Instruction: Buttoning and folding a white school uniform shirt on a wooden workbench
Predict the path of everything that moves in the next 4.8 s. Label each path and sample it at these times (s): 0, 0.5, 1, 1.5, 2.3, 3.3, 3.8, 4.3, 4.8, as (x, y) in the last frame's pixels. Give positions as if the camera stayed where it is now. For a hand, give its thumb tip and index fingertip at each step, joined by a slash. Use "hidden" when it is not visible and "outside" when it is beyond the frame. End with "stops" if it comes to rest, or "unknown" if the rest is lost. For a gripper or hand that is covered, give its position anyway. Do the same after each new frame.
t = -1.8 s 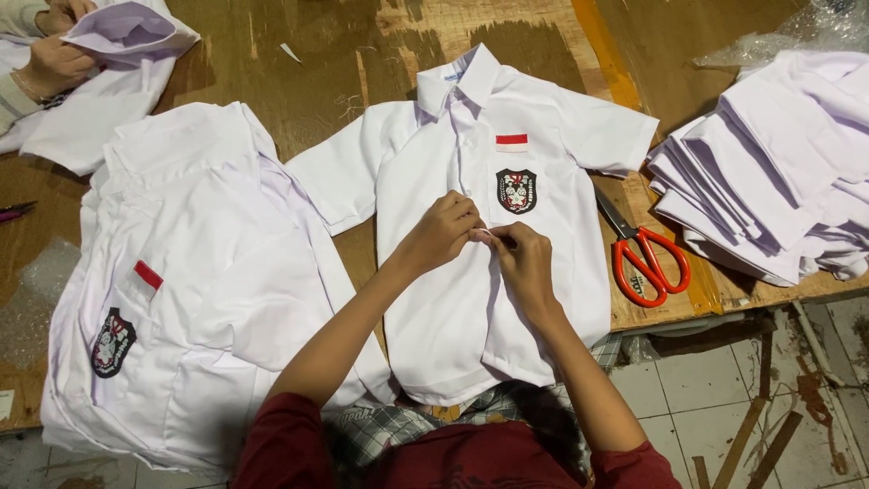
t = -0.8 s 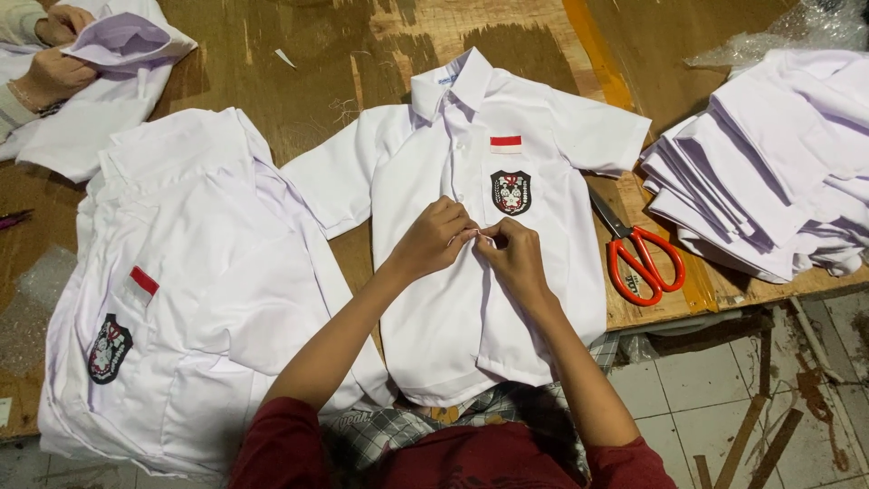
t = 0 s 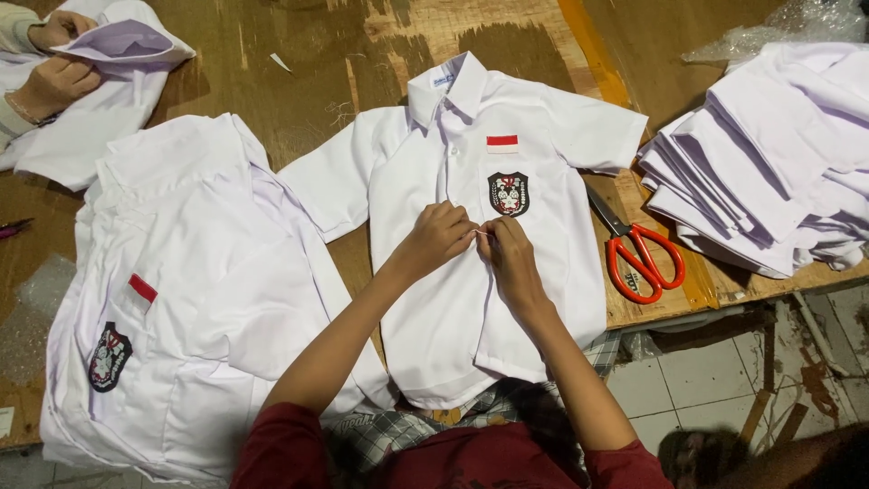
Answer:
left hand: (475, 233)/(471, 231) (450, 205)/(460, 181) (472, 171)/(483, 153) (465, 168)/(469, 149) (501, 310)/(499, 297) (503, 307)/(504, 297) (506, 302)/(505, 293) (503, 295)/(500, 291) (505, 295)/(499, 292)
right hand: (481, 234)/(481, 236) (494, 283)/(486, 257) (512, 321)/(515, 308) (519, 324)/(517, 300) (510, 312)/(516, 308) (516, 303)/(517, 311) (513, 296)/(507, 296) (513, 297)/(512, 292) (504, 306)/(513, 293)

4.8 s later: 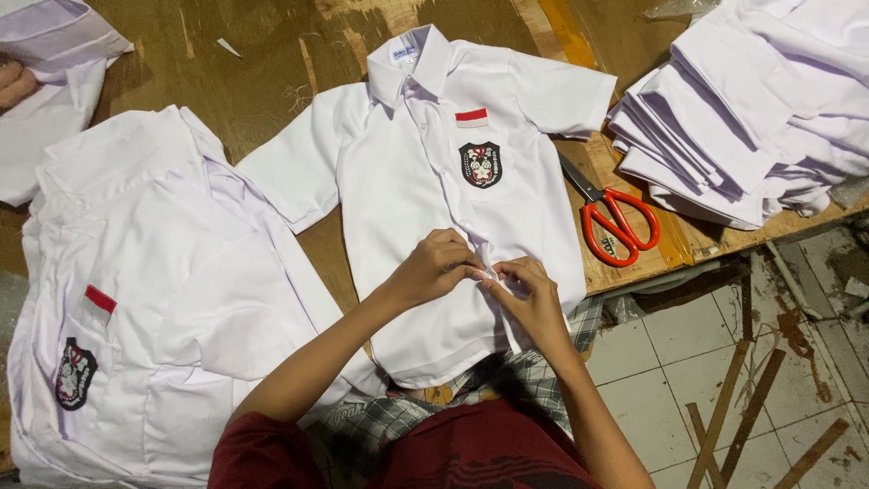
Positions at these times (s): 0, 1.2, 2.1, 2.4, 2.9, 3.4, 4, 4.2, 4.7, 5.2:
white short-sleeved school uniform shirt: (458, 213) (458, 214) (459, 212) (458, 213) (459, 213) (458, 212) (461, 226) (458, 231) (448, 242) (448, 240)
left hand: (483, 273)/(478, 270) (484, 270)/(481, 267) (488, 265)/(482, 263) (489, 265)/(480, 265) (490, 263)/(483, 258) (482, 260)/(484, 244) (394, 315)/(373, 311) (361, 313)/(359, 314) (352, 339)/(327, 322) (354, 356)/(348, 369)
right hand: (484, 284)/(492, 270) (489, 274)/(489, 273) (489, 270)/(494, 268) (487, 277)/(494, 273) (492, 270)/(495, 273) (489, 277)/(490, 267) (558, 267)/(579, 272) (578, 253)/(575, 260) (581, 273)/(590, 256) (552, 332)/(558, 320)

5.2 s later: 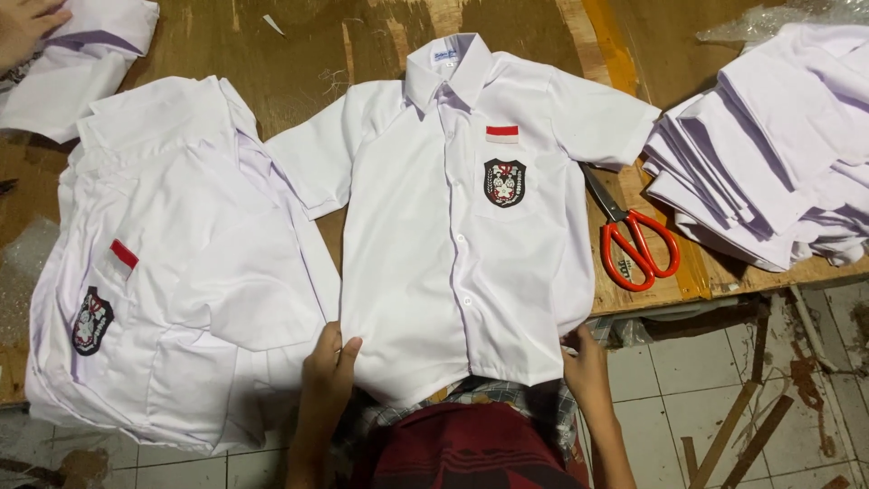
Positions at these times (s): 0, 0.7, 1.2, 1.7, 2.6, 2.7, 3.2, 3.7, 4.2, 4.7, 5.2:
white short-sleeved school uniform shirt: (460, 239) (456, 250) (461, 261) (463, 260) (462, 266) (462, 267) (458, 271) (457, 260) stops
left hand: (354, 340)/(345, 352) (359, 355)/(347, 353) (321, 339)/(327, 345) (347, 218)/(344, 225) (344, 201)/(340, 209) (332, 179)/(331, 210) (400, 109)/(385, 102) (372, 64)/(358, 88) (422, 70)/(418, 63) (408, 59)/(416, 52) (412, 45)/(411, 74)
right hand: (552, 344)/(560, 334) (572, 332)/(592, 320) (632, 261)/(630, 254) (604, 202)/(606, 200) (657, 196)/(658, 180) (606, 178)/(602, 165) (490, 90)/(495, 69) (497, 80)/(507, 79) (452, 70)/(459, 54) (474, 60)/(465, 59) (455, 37)/(473, 72)

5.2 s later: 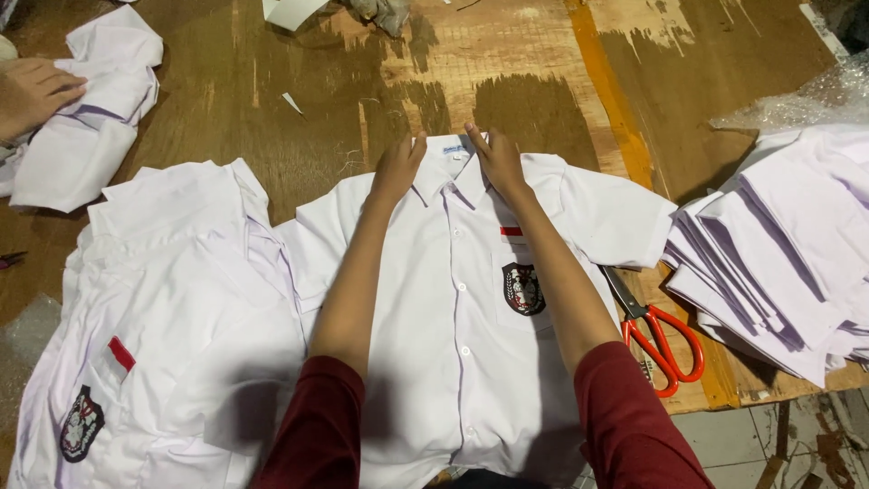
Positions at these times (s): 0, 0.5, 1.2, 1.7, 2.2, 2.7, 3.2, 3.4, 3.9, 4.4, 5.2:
left hand: (423, 132)/(421, 157) (420, 145)/(417, 167) (428, 134)/(421, 142) (441, 146)/(447, 148) (446, 146)/(442, 138) (430, 140)/(431, 133) (443, 148)/(444, 141) (458, 163)/(456, 162) (468, 177)/(460, 189) (418, 212)/(407, 207) (356, 328)/(348, 334)
right hand: (465, 124)/(482, 152) (491, 143)/(486, 134) (478, 139)/(489, 136) (445, 167)/(456, 145) (436, 187)/(450, 191) (461, 167)/(454, 174) (474, 161)/(465, 157) (482, 139)/(489, 139) (475, 142)/(476, 134) (495, 185)/(498, 182) (581, 307)/(603, 318)

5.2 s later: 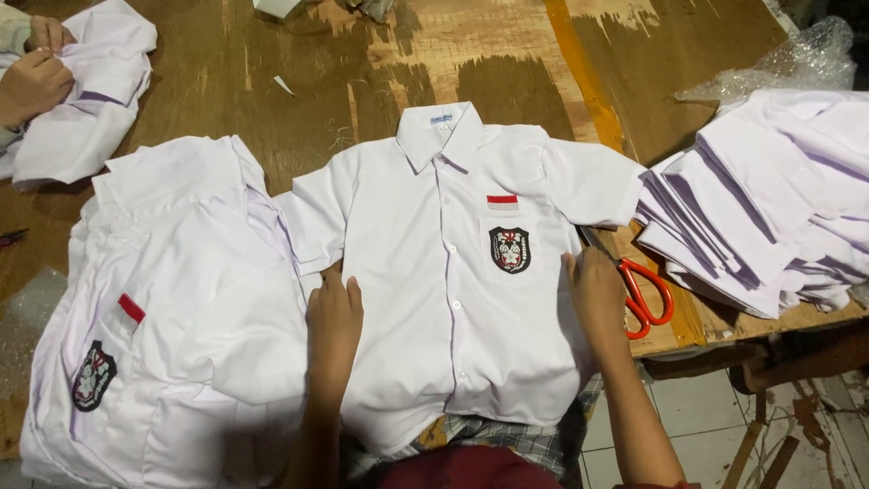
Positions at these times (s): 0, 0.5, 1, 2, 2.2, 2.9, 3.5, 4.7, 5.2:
white short-sleeved school uniform shirt: (456, 302) (457, 303) (453, 349) (456, 363) (458, 363) (454, 364) (459, 360) (454, 354) (447, 343)
left hand: (350, 278)/(343, 287) (346, 274)/(344, 289) (333, 331)/(329, 333) (401, 207)/(412, 198) (396, 159)/(395, 161) (410, 145)/(406, 144) (417, 164)/(415, 166) (461, 184)/(442, 192) (459, 162)/(441, 178)
right hand: (561, 259)/(581, 269) (577, 253)/(586, 262) (591, 287)/(590, 289) (471, 189)/(467, 183) (454, 160)/(454, 153) (419, 182)/(423, 199) (447, 169)/(450, 165) (435, 340)/(459, 340) (434, 343)/(444, 342)

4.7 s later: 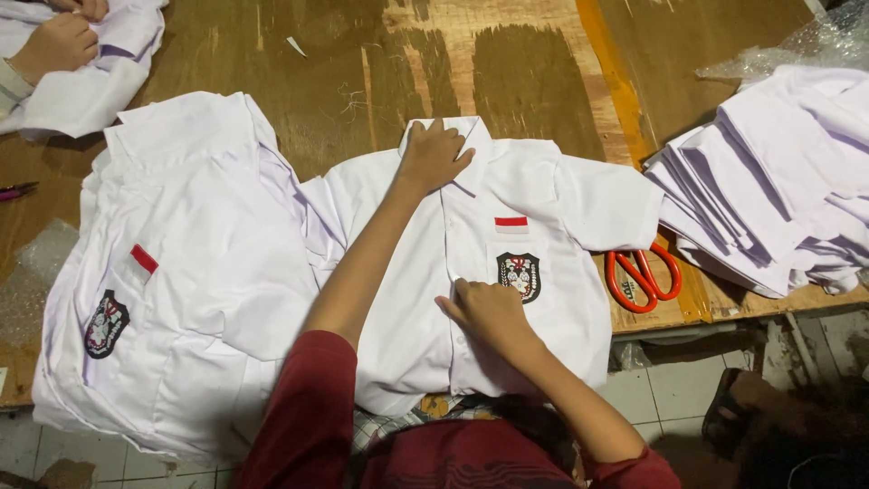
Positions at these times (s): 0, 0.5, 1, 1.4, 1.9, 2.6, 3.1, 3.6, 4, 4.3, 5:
white short-sleeved school uniform shirt: (459, 316) (453, 305) (451, 288) (453, 282) (454, 285) (457, 286) (465, 275) (467, 273) (469, 277) (479, 274) (508, 276)
left hand: (473, 148)/(453, 157) (472, 125)/(453, 141) (470, 100)/(453, 108) (462, 170)/(471, 148) (457, 171)/(472, 152) (343, 155)/(329, 160) (336, 120)/(312, 151) (393, 144)/(399, 141) (346, 202)/(332, 160) (426, 341)/(384, 284) (447, 379)/(424, 342)
right hand: (442, 301)/(465, 303) (441, 303)/(450, 303) (471, 425)/(456, 405) (488, 221)/(482, 190) (511, 205)/(495, 191) (573, 122)/(595, 129) (595, 121)/(611, 116) (454, 157)/(445, 99) (463, 153)/(461, 141) (520, 190)/(505, 181) (612, 62)/(613, 55)

